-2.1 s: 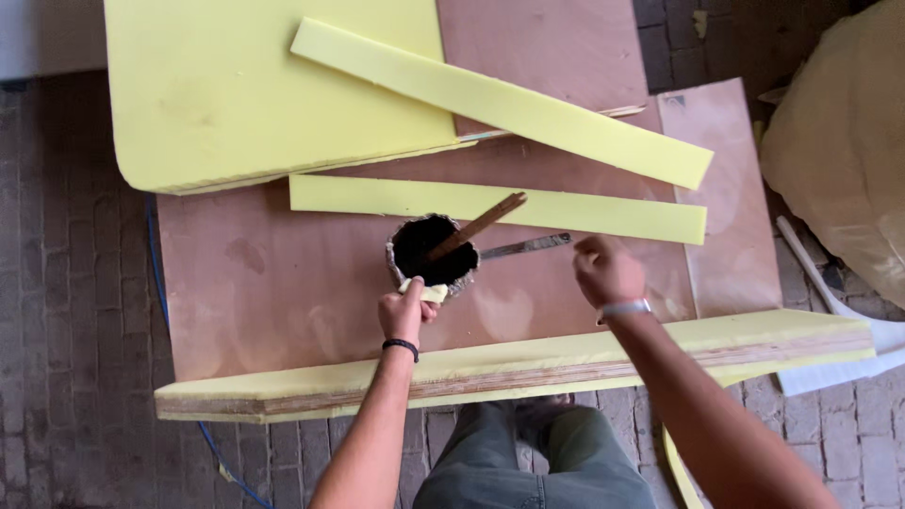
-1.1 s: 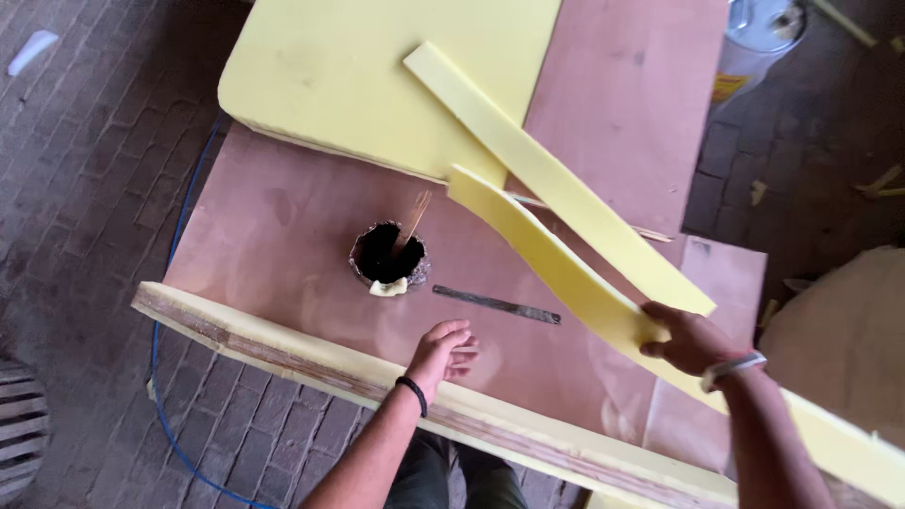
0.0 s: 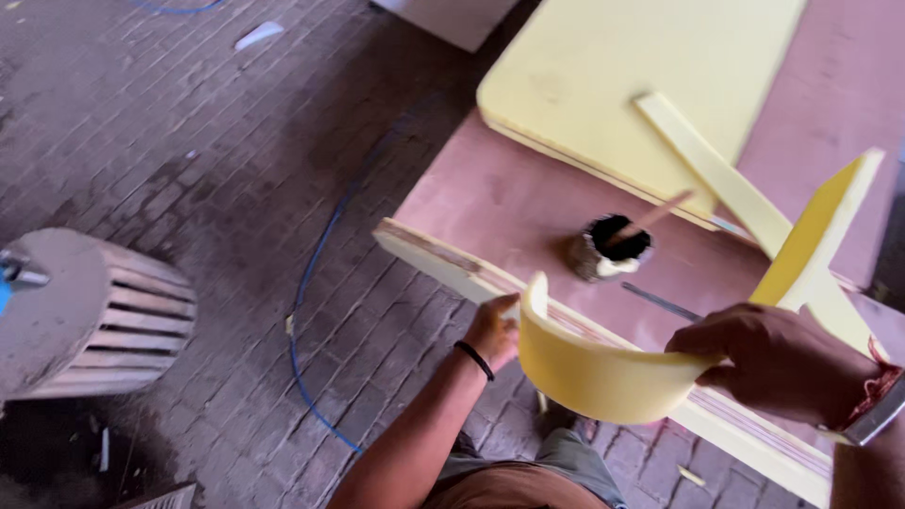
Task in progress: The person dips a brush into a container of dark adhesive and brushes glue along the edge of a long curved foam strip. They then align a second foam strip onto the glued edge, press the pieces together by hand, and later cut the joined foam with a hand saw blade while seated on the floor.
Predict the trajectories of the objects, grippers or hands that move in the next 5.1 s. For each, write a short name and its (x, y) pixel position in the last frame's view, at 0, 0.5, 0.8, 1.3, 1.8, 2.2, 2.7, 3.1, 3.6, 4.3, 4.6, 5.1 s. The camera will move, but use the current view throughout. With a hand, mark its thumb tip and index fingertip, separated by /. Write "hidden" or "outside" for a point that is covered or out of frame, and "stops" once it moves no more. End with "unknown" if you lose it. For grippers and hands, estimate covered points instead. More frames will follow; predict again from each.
long yellow foam strip: (643, 387) (536, 293) (488, 272) (424, 271) (402, 285) (413, 288) (405, 289) (412, 286) (418, 283) (446, 306) (430, 306) (339, 261)
left hand: (514, 293)/(526, 300) (364, 245)/(374, 242) (358, 246)/(368, 244) (371, 240)/(372, 242) (396, 276)/(403, 280) (395, 273)/(399, 278) (394, 271)/(400, 274) (396, 263)/(400, 264) (393, 252)/(396, 255) (395, 257)/(402, 265) (392, 254)/(399, 259) (371, 239)/(389, 240)
right hand: (699, 382)/(669, 360) (526, 294)/(513, 258) (438, 230)/(439, 213) (401, 253)/(413, 243) (383, 253)/(390, 245) (398, 263)/(405, 254) (384, 258)/(391, 248) (391, 253)/(396, 243) (401, 252)/(407, 243) (434, 283)/(449, 279) (418, 276)/(428, 264) (344, 206)/(342, 189)

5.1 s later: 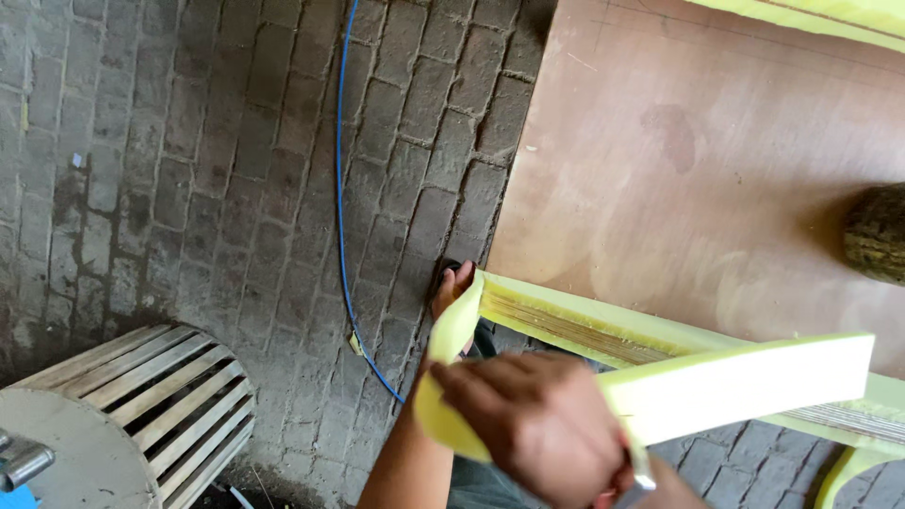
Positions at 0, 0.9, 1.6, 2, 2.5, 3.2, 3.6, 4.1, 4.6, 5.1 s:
long yellow foam strip: (460, 421) (678, 424) (784, 471) (776, 436) (779, 435) (800, 442) (811, 441) (799, 444) (815, 453) (779, 439)
left hand: (443, 274)/(464, 250) (520, 282)/(495, 249) (525, 284)/(506, 252) (553, 297)/(530, 257) (700, 368)/(678, 305) (789, 410)/(790, 353) (828, 431)/(839, 373) (827, 436)/(842, 380) (879, 460)/outside outside
right hand: (465, 410)/(441, 369) (668, 424)/(677, 382) outside/(848, 483) (825, 464)/(838, 442) (809, 447)/(826, 429) (848, 446)/(880, 423) (854, 441)/(894, 423) outside outside outside

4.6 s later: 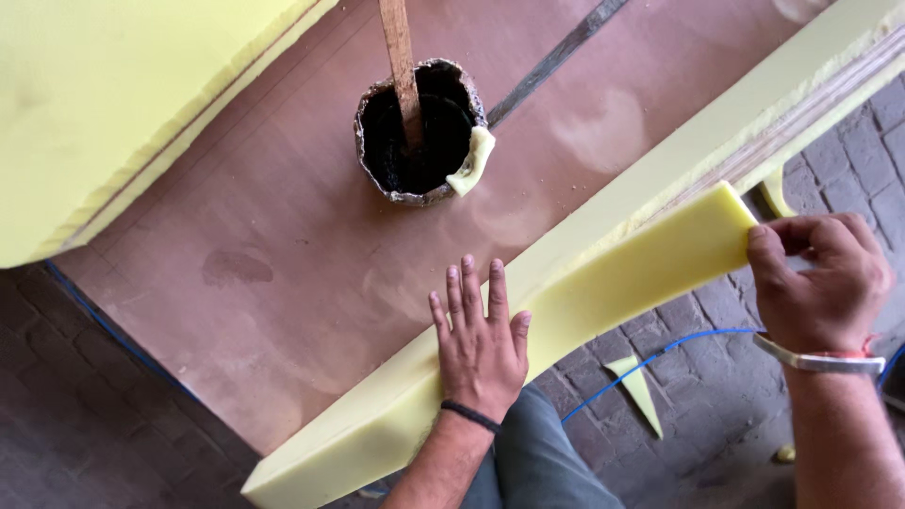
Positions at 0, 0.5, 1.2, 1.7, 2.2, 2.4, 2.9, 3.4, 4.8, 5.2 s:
long yellow foam strip: (495, 346) (472, 360) (477, 354) (463, 334) stops
left hand: (526, 309)/(493, 259) (560, 292)/(529, 237) (644, 217)/(614, 159) (603, 214)/(575, 166) (538, 260)/(485, 222) (473, 310)/(425, 270) (377, 352)/(335, 319) (339, 361)/(295, 341) (264, 415)/(237, 414) (361, 367)/(309, 342)
right hand: (763, 236)/(770, 240) (722, 229)/(732, 240) (687, 234)/(700, 236) (593, 236)/(599, 161) (558, 218)/(565, 143) (550, 201)/(561, 125) (451, 281)/(446, 214) (348, 350)/(323, 297) (279, 425)/(253, 384) (380, 348)/(369, 289)

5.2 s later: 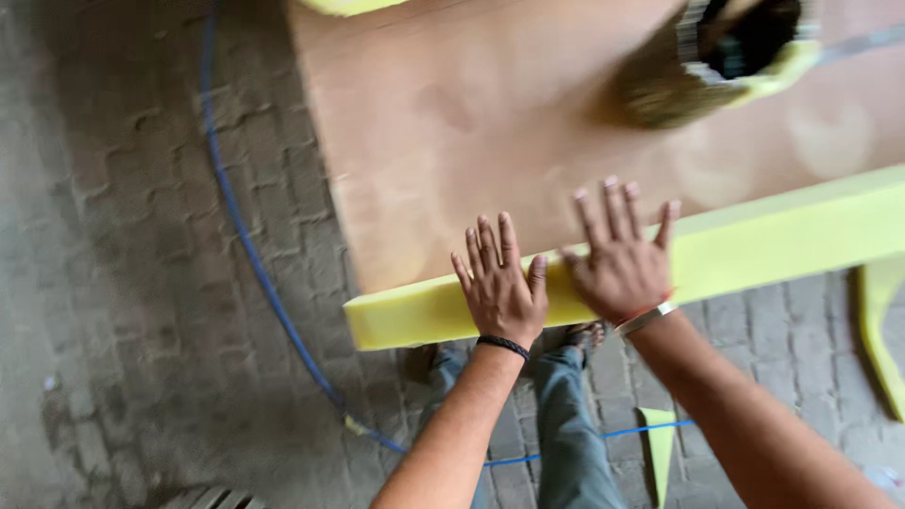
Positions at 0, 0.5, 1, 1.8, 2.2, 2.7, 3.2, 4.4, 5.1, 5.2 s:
left hand: (544, 254)/(499, 214) (827, 237)/(832, 168) (806, 238)/(816, 165) (880, 208)/(853, 144) (825, 170)/(781, 133) (804, 163)/(762, 135) outside/(896, 59) outside (866, 190)/(854, 189) (855, 195)/(844, 193)
right hand: (565, 247)/(586, 189) (841, 167)/(886, 113) (832, 171)/(862, 120) outside/(900, 70) outside outside outside outside outside outside

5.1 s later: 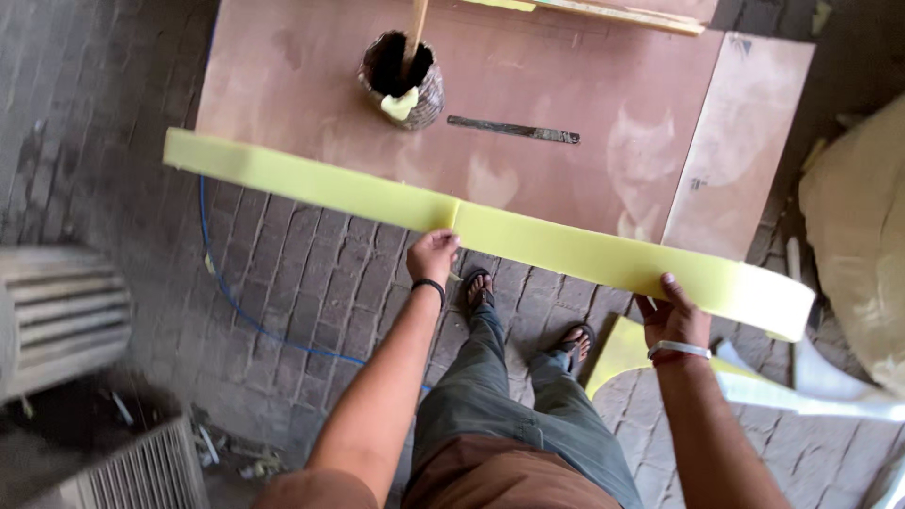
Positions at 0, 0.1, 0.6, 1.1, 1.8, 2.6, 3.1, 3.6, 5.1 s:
long yellow foam strip: (636, 264) (638, 266) (636, 273) (640, 277) (650, 297) (654, 306) (651, 305) (636, 303) (677, 321)
left hand: (459, 230)/(456, 227) (459, 232)/(456, 229) (459, 241)/(456, 240) (461, 250)/(460, 243) (486, 255)/(474, 217) (556, 255)/(535, 213) (590, 262)/(573, 220) (599, 264)/(579, 222) (737, 303)/(729, 257)
right hand: (670, 275)/(673, 265) (667, 274)/(672, 265) (668, 281)/(672, 276) (671, 289)/(671, 286) (653, 304)/(670, 287) (760, 340)/(779, 320) (726, 311)/(748, 284) (695, 301)/(719, 286) (783, 330)/(814, 309)

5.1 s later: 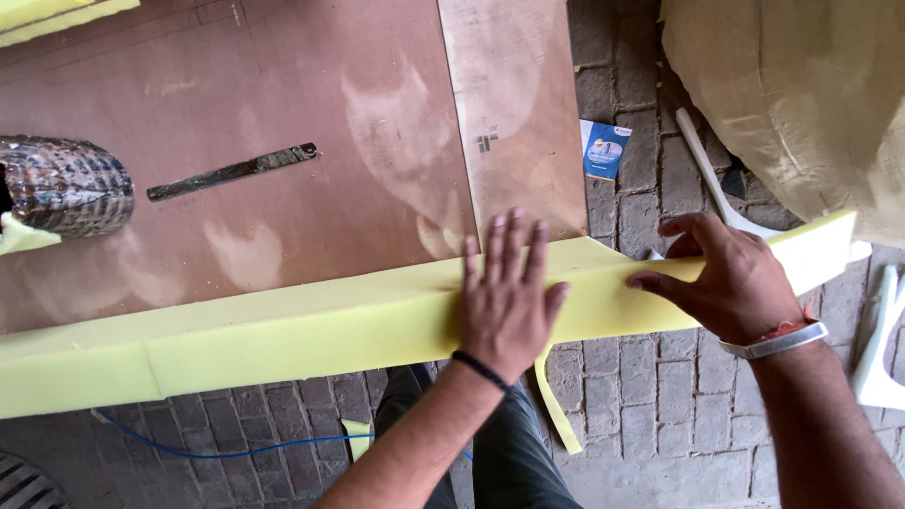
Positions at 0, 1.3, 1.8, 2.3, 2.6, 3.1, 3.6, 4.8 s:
long yellow foam strip: (530, 307) (469, 274) stops
left hand: (567, 277)/(537, 217) (297, 278)/(248, 233) (189, 285)/(146, 249) (193, 292)/(159, 257) (184, 276)/(156, 243) (244, 264)/(177, 236) (355, 256)/(322, 211) (174, 291)/(106, 261)
right hand: (638, 286)/(668, 238) (333, 280)/(338, 219) (168, 316)/(169, 264) (185, 320)/(185, 265) (160, 317)/(168, 257) (379, 272)/(388, 217) (598, 206)/(649, 162) (227, 295)/(211, 232)

